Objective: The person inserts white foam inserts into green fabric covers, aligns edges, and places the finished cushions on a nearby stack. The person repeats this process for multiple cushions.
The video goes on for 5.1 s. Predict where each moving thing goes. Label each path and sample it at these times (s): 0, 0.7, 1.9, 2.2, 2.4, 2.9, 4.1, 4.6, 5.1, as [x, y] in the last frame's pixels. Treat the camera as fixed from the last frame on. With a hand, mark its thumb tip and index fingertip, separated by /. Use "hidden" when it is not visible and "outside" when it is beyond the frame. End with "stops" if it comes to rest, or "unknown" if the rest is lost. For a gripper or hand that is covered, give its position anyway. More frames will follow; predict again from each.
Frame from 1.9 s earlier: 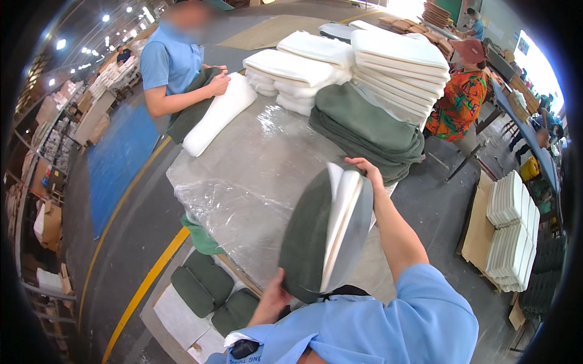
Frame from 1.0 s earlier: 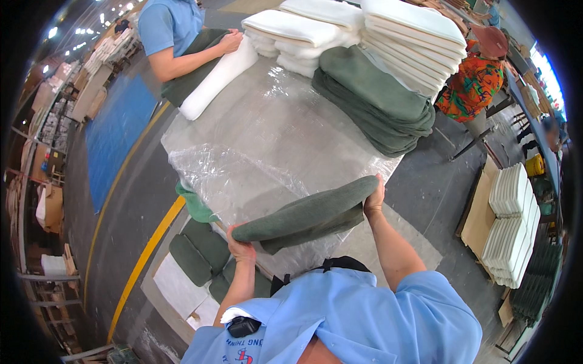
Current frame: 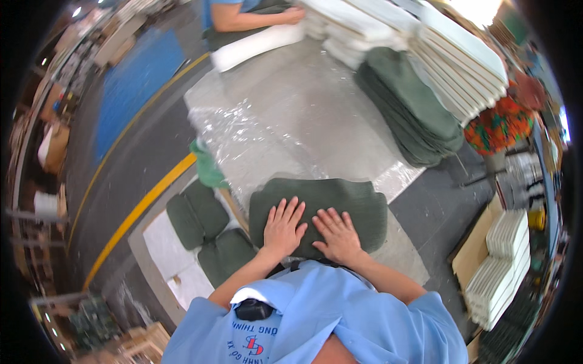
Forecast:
green covered cushion: [317, 213] [322, 211] [239, 262] [226, 263] [222, 259] stops
left hand: [304, 226]/[301, 203] [259, 195]/[247, 197] [253, 353]/[257, 351] outside [289, 356]/[296, 355] [272, 347]/[277, 345] unknown
right hand: [316, 244]/[318, 218] [386, 196]/[386, 193] [244, 271]/[237, 248] [224, 265]/[216, 249] [220, 249]/[220, 233] [257, 258]/[261, 248] [391, 290]/[390, 289] [441, 270]/[435, 272] [427, 235]/[424, 238]

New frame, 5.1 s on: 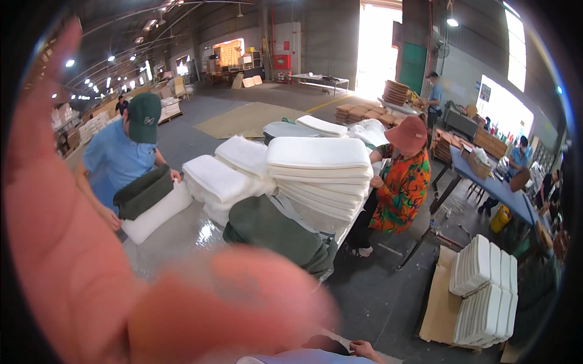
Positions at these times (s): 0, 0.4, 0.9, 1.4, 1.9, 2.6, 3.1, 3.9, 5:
white foam insert: [318, 151] [318, 151] [318, 153] [316, 140] [237, 270] [217, 327] [219, 327] [206, 327] [214, 332]
right hand: [348, 343]/[349, 345] [366, 243]/[362, 244] [369, 163]/[368, 166] [373, 150]/[371, 157] [297, 256]/[297, 261] [270, 305]/[272, 305] [273, 282]/[273, 293] [257, 280]/[256, 291] [250, 248]/[254, 230]

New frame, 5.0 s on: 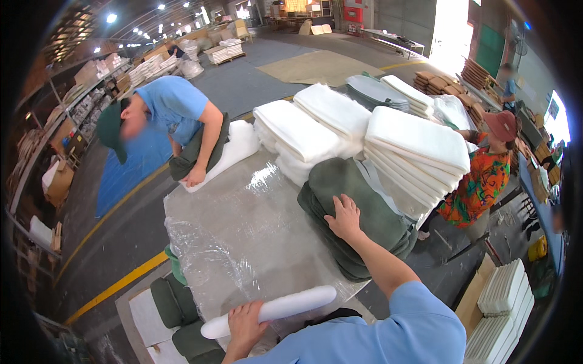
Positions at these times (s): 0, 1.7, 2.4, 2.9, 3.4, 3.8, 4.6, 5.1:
white foam insert: [271, 311] [269, 326] stops
green fabric cover: [355, 202] [260, 255] [284, 262] [293, 265] [284, 283] [279, 278] [270, 289] [258, 308]
left hand: [270, 320]/[262, 306] [226, 281]/[221, 270] [249, 279]/[263, 266] [259, 290]/[267, 269] [241, 299]/[262, 284] [221, 321]/[232, 303] [223, 313]/[230, 312] [222, 333]/[215, 323]
right hand: [327, 217]/[335, 198] [292, 238]/[281, 235] [314, 240]/[312, 236] [323, 249]/[318, 241] [316, 252]/[311, 247] [338, 260]/[329, 250] [233, 309]/[241, 312] [218, 323]/[224, 322]

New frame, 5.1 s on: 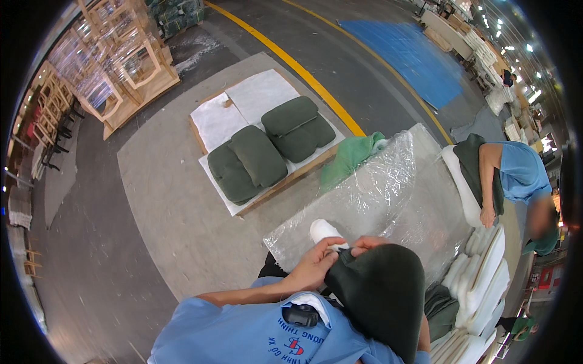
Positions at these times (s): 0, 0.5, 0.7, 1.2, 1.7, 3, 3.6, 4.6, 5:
white foam insert: [326, 235] [345, 283] [351, 299] [362, 331] hidden [345, 324] [345, 324] [334, 327] [338, 321]
green fabric cover: [378, 296] [354, 256] [344, 251] [333, 270] [357, 261] [332, 258] [313, 286] [315, 279] [320, 275]
left hand: [339, 254]/[347, 241] [317, 218]/[320, 210] [310, 233]/[318, 215] [305, 233]/[317, 220] [317, 238]/[319, 237] [354, 216]/[359, 222] [337, 293]/[346, 303] [328, 310]/[329, 315] [328, 313]/[326, 305]
right hand: [354, 251]/[353, 255] [339, 214]/[334, 217] [341, 211]/[334, 212] [371, 349]/[379, 324] [386, 333]/[396, 326] [320, 336]/[333, 332] [311, 345]/[318, 335] [316, 318]/[314, 319] [316, 313]/[312, 320]

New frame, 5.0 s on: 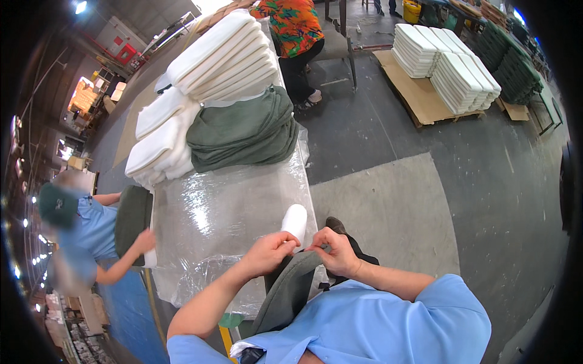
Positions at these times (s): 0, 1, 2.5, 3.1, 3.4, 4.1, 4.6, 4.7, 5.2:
white foam insert: [293, 225] [293, 225] [298, 213] [295, 205] [301, 211] [307, 236] [311, 254] [319, 248] [294, 268]
green fabric cover: [287, 291] [281, 290] [269, 270] [264, 249] [279, 256] [306, 259] [316, 278] [323, 279] [314, 289]
left hand: [297, 247]/[297, 252] [300, 254]/[301, 258] [302, 231]/[298, 225] [294, 205]/[292, 215] [303, 210]/[303, 220] [331, 225]/[318, 231] [338, 223]/[334, 229] [340, 223]/[334, 228] [289, 277]/[290, 290]
right hand: [309, 248]/[316, 243] [310, 266]/[316, 257] [305, 228]/[302, 226] [298, 206]/[296, 213] [304, 216]/[307, 225] [329, 219]/[317, 228] [329, 228]/[326, 239] [327, 233]/[328, 238] [326, 215]/[319, 232]

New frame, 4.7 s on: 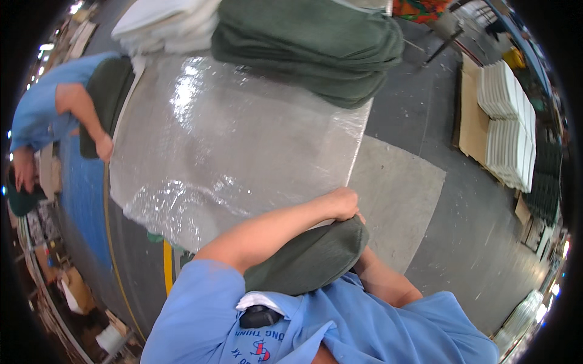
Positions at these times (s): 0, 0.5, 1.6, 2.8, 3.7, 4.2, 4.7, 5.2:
white foam insert: [321, 224] [285, 238] [255, 264] [221, 297] [148, 197] [241, 210] [303, 215] [306, 224]
green fabric cover: [308, 258] [297, 268] [295, 278] [267, 282] [245, 221] [279, 265] [292, 260] [296, 270]
left hand: [357, 212]/[347, 210] [278, 247]/[270, 255] [261, 259]/[256, 258] [252, 289]/[254, 286] [197, 208]/[218, 196] [281, 244]/[286, 236] [291, 225]/[294, 228] [293, 239]/[291, 236]
right hand: [337, 211]/[335, 216] [351, 197]/[332, 209] [277, 264]/[279, 255] [289, 280]/[261, 252] [258, 256]/[255, 201] [294, 288]/[295, 261] [332, 202]/[328, 194] [338, 235]/[335, 232]

